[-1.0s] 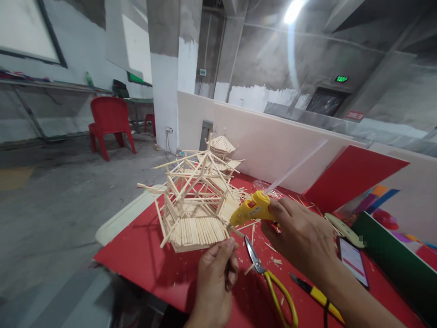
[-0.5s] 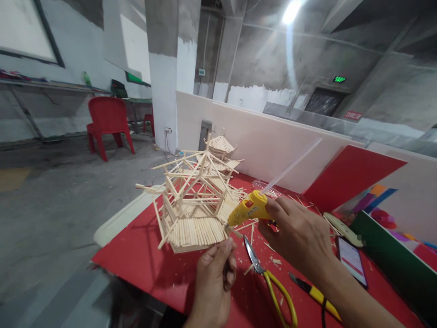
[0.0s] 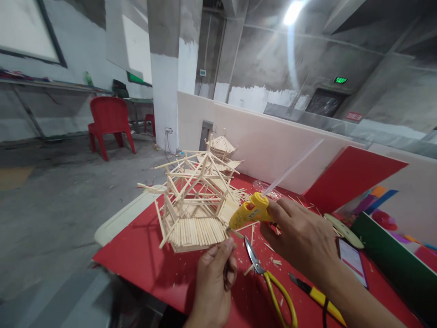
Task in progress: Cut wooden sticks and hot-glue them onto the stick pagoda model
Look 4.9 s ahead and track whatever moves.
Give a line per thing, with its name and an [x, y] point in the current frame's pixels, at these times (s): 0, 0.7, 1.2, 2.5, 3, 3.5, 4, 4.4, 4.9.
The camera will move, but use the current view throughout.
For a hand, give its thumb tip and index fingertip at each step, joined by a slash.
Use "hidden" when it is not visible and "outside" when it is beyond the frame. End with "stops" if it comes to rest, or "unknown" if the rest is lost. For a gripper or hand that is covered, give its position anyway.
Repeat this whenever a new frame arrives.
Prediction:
left hand: [234, 239]/[233, 250] [238, 238]/[239, 247] [238, 236]/[240, 243] [242, 238]/[238, 249] [241, 236]/[240, 245] [240, 236]/[237, 243] [241, 234]/[236, 247] [239, 234]/[237, 246] [239, 234]/[237, 243]

